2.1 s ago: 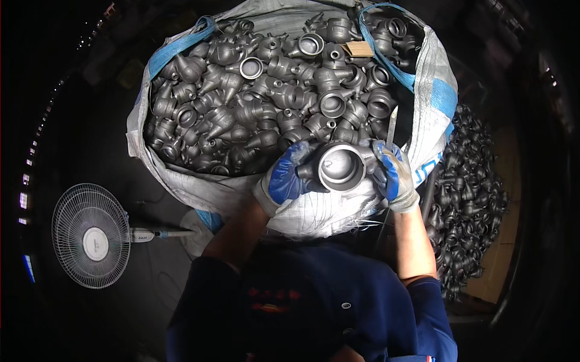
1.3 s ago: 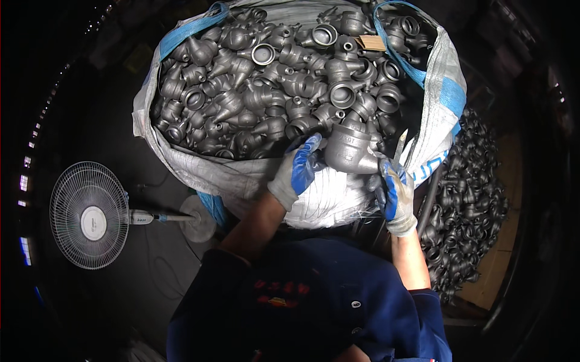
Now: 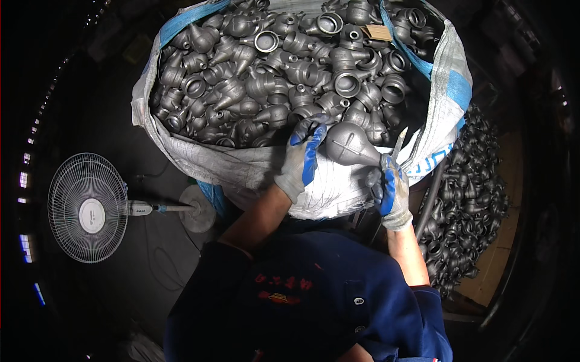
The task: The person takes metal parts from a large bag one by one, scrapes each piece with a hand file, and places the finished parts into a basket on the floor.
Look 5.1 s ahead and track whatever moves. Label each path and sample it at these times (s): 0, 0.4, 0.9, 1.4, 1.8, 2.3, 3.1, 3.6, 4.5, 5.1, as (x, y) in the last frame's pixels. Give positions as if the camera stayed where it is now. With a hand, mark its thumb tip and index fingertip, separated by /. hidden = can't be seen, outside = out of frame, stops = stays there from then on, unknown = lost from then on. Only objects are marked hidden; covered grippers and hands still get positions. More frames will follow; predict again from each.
flat metal hand file: (399, 147) (394, 147) (397, 144) (406, 148) (409, 164) hidden hidden (410, 188) (393, 137) (401, 143)
gray cast metal fitting: (349, 145) (348, 142) (345, 148) (350, 152) (365, 160) (448, 238) hidden hidden hidden hidden
gray cast metal fitting: (348, 84) (348, 84) (348, 84) (348, 84) (348, 84) (348, 84) (347, 87) (337, 94) (342, 127) (349, 132)
left hand: (323, 128)/(326, 117) (320, 128)/(328, 116) (320, 126)/(323, 120) (332, 139)/(335, 125) (355, 148)/(357, 132) (342, 135)/(350, 136) (345, 91)/(325, 74) (331, 85)/(338, 76) (308, 112)/(319, 103) (321, 115)/(327, 111)
right hand: (387, 158)/(375, 168) (388, 157)/(372, 171) (383, 159)/(374, 147) (386, 168)/(380, 163) (394, 178)/(391, 165) (454, 251)/(451, 245) (422, 228)/(415, 225) (394, 196)/(389, 188) (381, 153)/(374, 152) (389, 157)/(377, 156)

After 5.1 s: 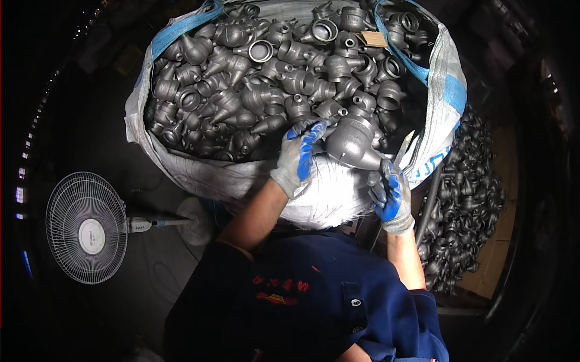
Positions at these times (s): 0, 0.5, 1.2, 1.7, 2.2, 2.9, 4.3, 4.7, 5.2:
flat metal hand file: (402, 151) (402, 150) (399, 155) (397, 159) (395, 160) (412, 149) (326, 194) (312, 207) hidden
gray cast metal fitting: (351, 143) (348, 150) (349, 155) (348, 159) (356, 162) (337, 160) (250, 230) (253, 239) (258, 274)
left hand: (322, 127)/(327, 122) (319, 129)/(325, 126) (322, 126)/(329, 136) (326, 130)/(329, 129) (341, 140)/(340, 124) (332, 143)/(339, 134) (251, 216)/(242, 204) (239, 228)/(234, 215) (242, 274)/(247, 273)
right hand: (391, 165)/(379, 165) (388, 165)/(378, 153) (389, 168)/(376, 176) (382, 175)/(372, 169) (388, 179)/(382, 180) (398, 155)/(385, 161) (288, 212)/(283, 194) (297, 230)/(290, 221) (343, 249)/(339, 244)

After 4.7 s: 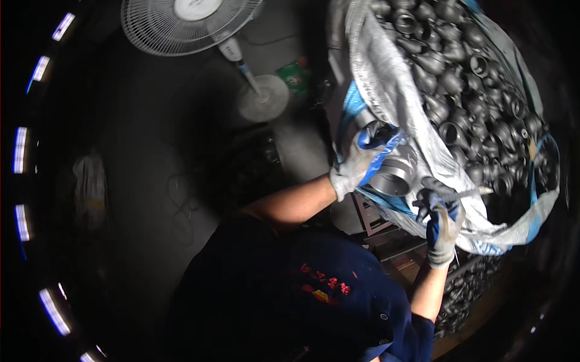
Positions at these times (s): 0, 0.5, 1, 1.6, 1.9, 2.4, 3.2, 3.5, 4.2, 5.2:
flat metal hand file: (465, 194) hidden hidden hidden (402, 232) hidden hidden (491, 196) (505, 231) (498, 232)
gray cast metal fitting: (391, 166) (288, 190) (229, 178) hidden hidden hidden hidden hidden hidden hidden
gray cast metal fitting: (453, 86) (453, 86) (453, 86) (453, 86) (453, 86) (453, 86) (437, 93) (468, 106) (484, 181) (484, 198)
left hand: (390, 145)/(393, 131) (272, 177)/(275, 180) (224, 172)/(216, 171) (255, 187)/(257, 187) (271, 135)/(277, 132) (446, 96)/(451, 91) (444, 83)/(438, 67) (472, 84)/(475, 80) (488, 153)/(491, 153) (503, 171)/(502, 174)
right hand: (437, 197)/(430, 185) (397, 242)/(396, 236) (386, 240)/(383, 235) (386, 243)/(381, 238) (384, 238)/(380, 233) (458, 228)/(446, 214) (473, 224)/(460, 206) (481, 195)/(475, 183) (500, 222)/(496, 212) (489, 237)/(483, 229)

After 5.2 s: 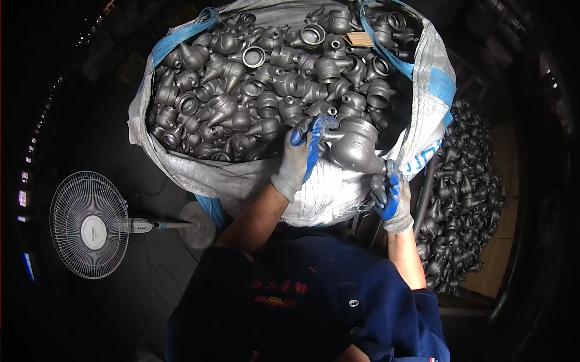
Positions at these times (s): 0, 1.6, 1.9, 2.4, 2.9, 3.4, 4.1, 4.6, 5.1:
flat metal hand file: (400, 150) (401, 139) (391, 133) (380, 127) hidden hidden hidden hidden (352, 140)
gray cast metal fitting: (354, 146) (332, 150) (322, 149) (271, 147) (188, 318) (289, 338) hidden hidden hidden
left hand: (321, 124)/(330, 121) (333, 148)/(330, 129) (333, 146)/(330, 131) (251, 147)/(236, 127) (187, 311)/(182, 310) (286, 338)/(294, 337) (221, 314)/(220, 314) (203, 146)/(196, 137) (232, 104)/(226, 102)
right hand: (395, 166)/(381, 169) (394, 150)/(376, 152) (353, 141)/(354, 123) (363, 140)/(353, 130) (353, 147)/(347, 131) (295, 159)/(297, 151) (344, 139)/(348, 144) (343, 151)/(338, 148) (345, 154)/(340, 151)

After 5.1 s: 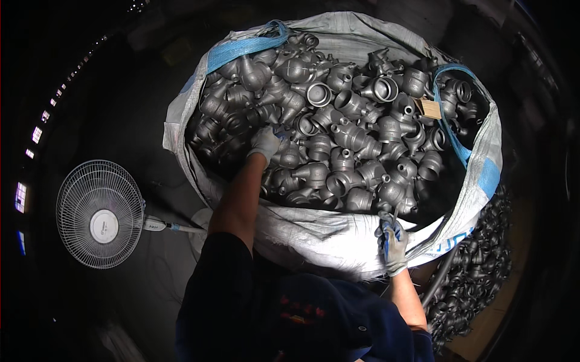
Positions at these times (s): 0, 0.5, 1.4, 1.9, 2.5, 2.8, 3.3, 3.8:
flat metal hand file: (396, 210) (388, 196) (426, 230) (434, 234) (434, 236) (432, 235) (436, 238) (434, 240)
gray cast metal fitting: (277, 138) (351, 163) (387, 217) (397, 217) (396, 220) (393, 222) (395, 225) (392, 230)
left hand: (282, 135)/(275, 130) (330, 145)/(340, 144) (376, 189)/(386, 179) (379, 194)/(384, 188) (375, 197)/(380, 191) (371, 198)/(376, 193) stops
right hand: (387, 223)/(381, 216) (377, 211)/(377, 199) (417, 244)/(406, 236) (419, 244)/(412, 229) (422, 244)/(412, 236) (420, 243)/(409, 239) (424, 244)/(414, 241) (424, 245)/(411, 249)

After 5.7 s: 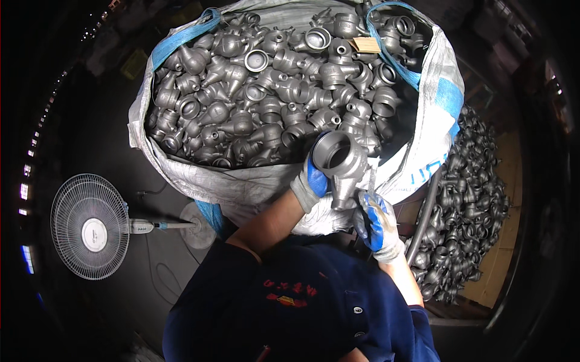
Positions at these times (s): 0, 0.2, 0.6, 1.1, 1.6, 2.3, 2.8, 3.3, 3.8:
flat metal hand file: (372, 183) (373, 189) (419, 217) hidden hidden (395, 176) (372, 123) (399, 139) (420, 149)
gray cast metal fitting: (342, 163) (355, 165) (406, 193) (424, 266) hidden hidden hidden hidden hidden
gray cast metal fitting: (291, 91) (291, 91) (291, 91) (291, 91) (296, 91) (286, 93) (343, 107) (364, 144) (348, 154)
left hand: (332, 144)/(352, 141) (343, 157)/(342, 138) (327, 132)/(341, 134) (261, 105)/(265, 101) (288, 86)/(282, 85) (297, 89)/(286, 78) (348, 101)/(336, 80) (327, 123)/(333, 109) (324, 128)/(355, 133)
right hand: (368, 203)/(354, 196) (362, 206)/(353, 200) (412, 231)/(407, 231) (428, 263)/(426, 255) (423, 238)/(416, 232) (380, 185)/(374, 180) (350, 139)/(356, 124) (376, 162)/(374, 153) (400, 164)/(399, 143)

